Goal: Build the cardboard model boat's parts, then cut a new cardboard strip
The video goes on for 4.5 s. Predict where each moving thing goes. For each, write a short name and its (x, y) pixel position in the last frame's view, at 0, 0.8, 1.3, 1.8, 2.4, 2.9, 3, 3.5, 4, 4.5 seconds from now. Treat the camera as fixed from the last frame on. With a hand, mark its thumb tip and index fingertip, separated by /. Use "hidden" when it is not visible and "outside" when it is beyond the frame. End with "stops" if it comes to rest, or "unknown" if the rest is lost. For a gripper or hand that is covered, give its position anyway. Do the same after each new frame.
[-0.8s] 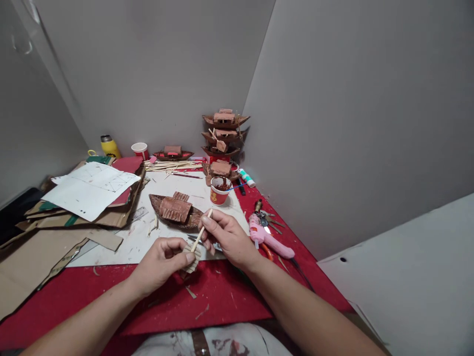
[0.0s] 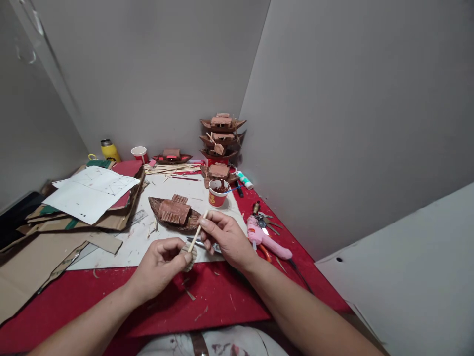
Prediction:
wooden stick oar with cardboard blade: (193, 242) (191, 244) (191, 243) (194, 244) (194, 245) (195, 245) (195, 246) (190, 241) (195, 238) (200, 232)
left hand: (192, 253)/(186, 267) (188, 254)/(188, 249) (188, 251)/(188, 246) (200, 261)/(193, 247) (193, 249)/(191, 253) (193, 250)/(191, 257) (192, 250)/(191, 258) (184, 248)/(188, 247) (180, 246)/(187, 237) (180, 256)/(188, 236)
right hand: (199, 219)/(201, 228) (194, 228)/(201, 234) (196, 229)/(203, 236) (198, 227)/(205, 233) (198, 227)/(205, 234) (198, 229)/(204, 234) (198, 229)/(204, 234) (197, 227)/(202, 229) (201, 223)/(200, 236) (208, 221)/(206, 230)

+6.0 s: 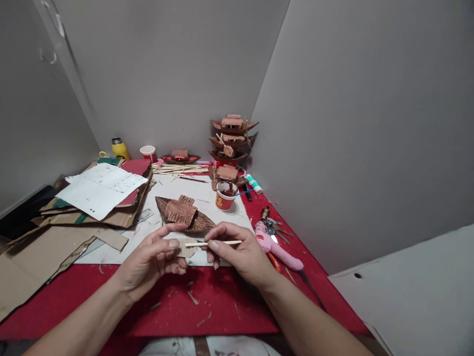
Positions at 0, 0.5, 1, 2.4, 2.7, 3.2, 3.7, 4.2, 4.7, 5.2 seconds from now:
wooden stick oar with cardboard blade: (199, 244) (199, 242) (195, 248) (190, 264) (193, 267) (196, 272) (196, 270) (195, 270) (194, 269) (193, 266)
pink hot glue gun: (269, 243) (269, 243) (269, 243) (283, 238) (298, 263) (247, 283) (247, 285) (248, 288) (276, 279) (273, 245)
left hand: (180, 242)/(185, 227) (186, 244)/(183, 224) (187, 245)/(179, 226) (192, 254)/(182, 232) (195, 256)/(184, 233) (198, 263)/(187, 235) (198, 263)/(188, 236) (197, 263)/(187, 237) (195, 260)/(186, 236) (192, 255)/(183, 236)
right hand: (208, 242)/(206, 243) (205, 244)/(204, 243) (205, 256)/(200, 254) (286, 247)/(279, 229) (283, 271)/(265, 262) (236, 294)/(226, 283) (236, 295)/(230, 292) (238, 297)/(242, 304) (256, 284)/(236, 258) (271, 251)/(272, 246)

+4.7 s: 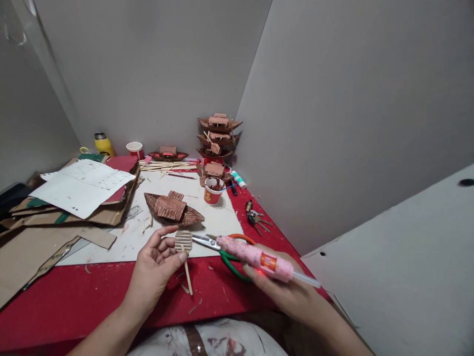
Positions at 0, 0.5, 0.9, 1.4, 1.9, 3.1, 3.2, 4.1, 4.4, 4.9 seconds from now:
wooden stick oar with cardboard blade: (185, 259) (184, 257) (186, 257) (192, 255) (192, 256) (197, 250) (197, 247) (202, 255) (207, 246) (177, 236)
pink hot glue gun: (259, 259) (256, 234) (250, 236) (257, 242) (257, 242) (257, 242) (257, 242) (257, 242) (255, 238) (252, 234)
left hand: (187, 251)/(176, 229) (184, 246)/(173, 229) (186, 247)/(175, 230) (192, 246)/(183, 235) (189, 247)/(179, 241) (176, 239)/(175, 232) (171, 237)/(171, 231) (204, 256)/(210, 251) (206, 247)/(206, 253) (188, 228)/(181, 234)
right hand: (243, 267)/(224, 246) (254, 240)/(255, 235) (249, 252)/(245, 239) (201, 270)/(206, 290) (199, 273)/(202, 291) (206, 265)/(206, 276) (209, 265)/(207, 273) (218, 255)/(215, 262) (225, 240)/(222, 238) (262, 240)/(257, 229)

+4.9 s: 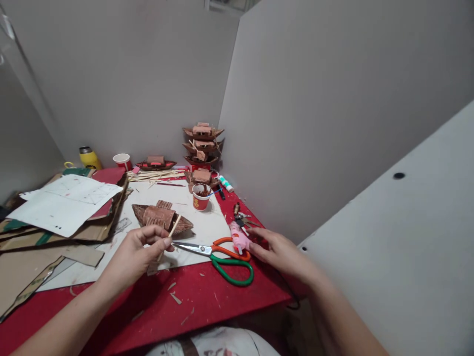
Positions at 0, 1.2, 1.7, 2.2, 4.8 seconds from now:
wooden stick oar with cardboard blade: (164, 246) (171, 260) (175, 259) (173, 254) (171, 238)
pink hot glue gun: (240, 237) (210, 225) (209, 226) hidden (249, 236)
left hand: (174, 238)/(169, 244) (182, 244)/(174, 249) (185, 244)/(177, 247) (184, 236)/(175, 245) (177, 233)/(172, 242)
right hand: (249, 242)/(244, 232) (204, 232)/(211, 248) (202, 231)/(206, 247) unknown

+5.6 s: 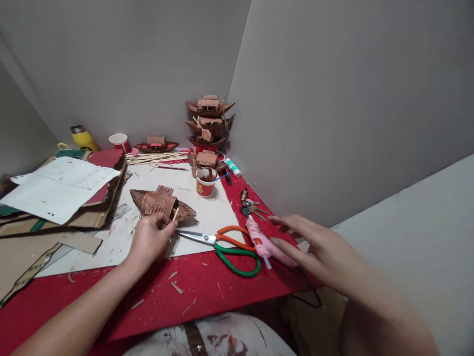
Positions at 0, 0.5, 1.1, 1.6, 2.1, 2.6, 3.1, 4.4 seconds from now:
wooden stick oar with cardboard blade: (173, 222) (172, 223) (173, 222) (174, 222) (175, 221) (175, 220) (173, 220) (175, 233)
right hand: (273, 238)/(263, 222) (179, 212)/(169, 213) (180, 215)/(171, 217) (179, 217)/(171, 218) (179, 216)/(173, 219) (178, 215)/(173, 219) (179, 215)/(169, 218) (182, 214)/(175, 215)

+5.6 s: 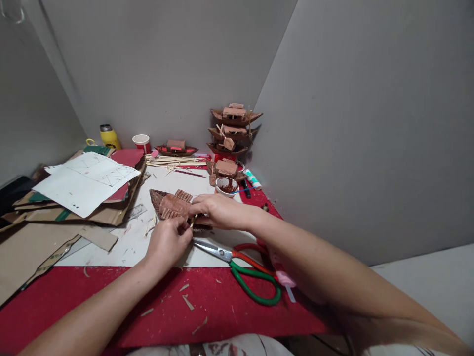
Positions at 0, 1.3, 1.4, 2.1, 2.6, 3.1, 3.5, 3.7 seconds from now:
pink hot glue gun: (282, 273) (284, 270) (293, 269) (237, 243) (223, 238) stops
right hand: (193, 223)/(187, 223) (293, 281)/(282, 264) (300, 280)/(289, 262) (230, 253)/(233, 260) (216, 246)/(204, 235) (215, 242)/(207, 238) stops

